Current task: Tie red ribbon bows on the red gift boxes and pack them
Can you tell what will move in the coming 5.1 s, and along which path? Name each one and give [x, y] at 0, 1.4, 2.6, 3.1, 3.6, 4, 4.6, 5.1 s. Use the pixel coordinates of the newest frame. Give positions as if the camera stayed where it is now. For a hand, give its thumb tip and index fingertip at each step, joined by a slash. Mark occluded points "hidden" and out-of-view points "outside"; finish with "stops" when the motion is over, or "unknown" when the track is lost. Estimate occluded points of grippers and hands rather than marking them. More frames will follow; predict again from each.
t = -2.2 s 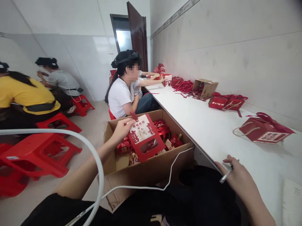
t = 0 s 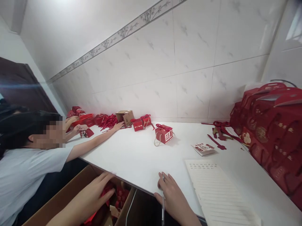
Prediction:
red gift box with ribbon and rope handles: [164, 134] [166, 170] [166, 172] [167, 172] [168, 174] [168, 183] [172, 185] [174, 186]
pen: [163, 200] [184, 166] [230, 170] [230, 162] [244, 162] stops
left hand: [115, 182]/[117, 172] [155, 159]/[154, 164] [123, 165]/[121, 171] [124, 147]/[125, 152] [156, 165]/[158, 162] [156, 170]/[150, 178] [156, 174]/[151, 189] [157, 172]/[155, 181]
right hand: [159, 194]/[157, 188] [175, 155]/[181, 158] [217, 157]/[225, 161] [242, 159]/[225, 151] [172, 163]/[179, 168] [175, 170]/[185, 176] [183, 177]/[192, 185] [169, 170]/[168, 175]

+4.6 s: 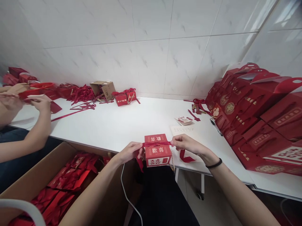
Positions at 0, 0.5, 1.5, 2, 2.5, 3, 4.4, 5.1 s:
left hand: [145, 143]/[141, 155] [147, 141]/[145, 148] [154, 133]/[156, 137] [152, 136]/[152, 140] [154, 132]/[155, 135] [154, 139]/[157, 140] [158, 134]/[156, 138] [153, 136]/[154, 138]
right hand: [170, 142]/[175, 148] [161, 137]/[159, 142] [158, 137]/[155, 136] [157, 138]/[154, 138] [157, 140]/[159, 139] [156, 138]/[160, 139] [164, 137]/[162, 136] [167, 140]/[164, 142]

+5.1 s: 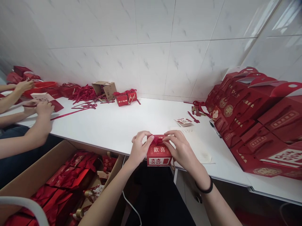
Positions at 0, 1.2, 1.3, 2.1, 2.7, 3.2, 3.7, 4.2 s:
left hand: [152, 136]/[152, 138] [149, 147]/[150, 149] [148, 147]/[148, 149] [156, 144]/[158, 144] [149, 141]/[148, 145] [150, 141]/[147, 148] stops
right hand: [166, 141]/[163, 142] [164, 142]/[165, 145] [165, 141]/[167, 146] [148, 133]/[148, 136] [163, 142]/[168, 145] [165, 143]/[165, 146] [166, 143]/[166, 145] [166, 145]/[167, 148]

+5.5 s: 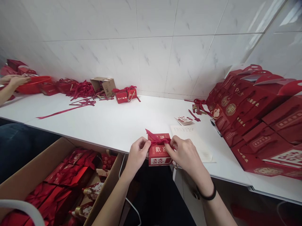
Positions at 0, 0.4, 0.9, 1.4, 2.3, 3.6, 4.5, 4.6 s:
left hand: [151, 140]/[148, 148] [151, 140]/[147, 148] [152, 138]/[148, 148] [151, 139]/[148, 147] [161, 142]/[163, 143] [162, 141]/[166, 139] [160, 141]/[163, 137] [160, 141]/[163, 137]
right hand: [167, 142]/[173, 150] [165, 140]/[167, 147] [166, 140]/[170, 148] [170, 140]/[176, 148] [150, 128]/[151, 130] [170, 145]/[172, 145] [171, 140]/[174, 148] [169, 141]/[174, 146]

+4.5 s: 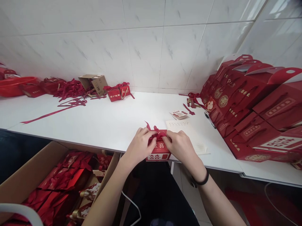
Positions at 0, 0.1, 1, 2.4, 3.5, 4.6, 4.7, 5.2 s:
left hand: [155, 138]/[158, 134] [155, 138]/[158, 134] [147, 136]/[144, 136] [149, 137]/[144, 146] [149, 138]/[143, 146] [149, 137]/[144, 145] [149, 137]/[145, 145] [155, 138]/[155, 137]
right hand: [166, 136]/[169, 144] [164, 137]/[169, 142] [162, 135]/[169, 143] [171, 140]/[172, 137] [167, 136]/[165, 137] [165, 133]/[169, 144] [165, 132]/[170, 145] [152, 129]/[153, 132]

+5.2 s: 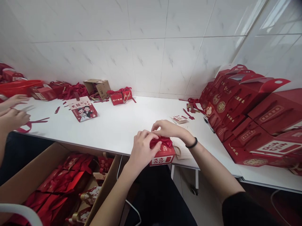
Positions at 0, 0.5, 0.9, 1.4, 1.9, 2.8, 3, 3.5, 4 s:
red gift box with ribbon and rope handles: [161, 151] [162, 150] [161, 150] [161, 150] [161, 150] [160, 149] [162, 149] [162, 149] [154, 146]
left hand: [157, 140]/[156, 140] [159, 142]/[160, 142] [158, 142]/[159, 142] [159, 142]/[159, 142] [160, 141]/[159, 144] [150, 136]/[145, 147] [149, 137]/[147, 147] [150, 137]/[148, 147] [137, 139]/[129, 133]
right hand: [154, 131]/[154, 135] [148, 132]/[148, 135] [167, 134]/[166, 136] [169, 139]/[169, 143] [168, 146]/[170, 151] [168, 136]/[175, 148] [171, 137]/[176, 147] [175, 139]/[180, 151] [174, 153]/[167, 154]

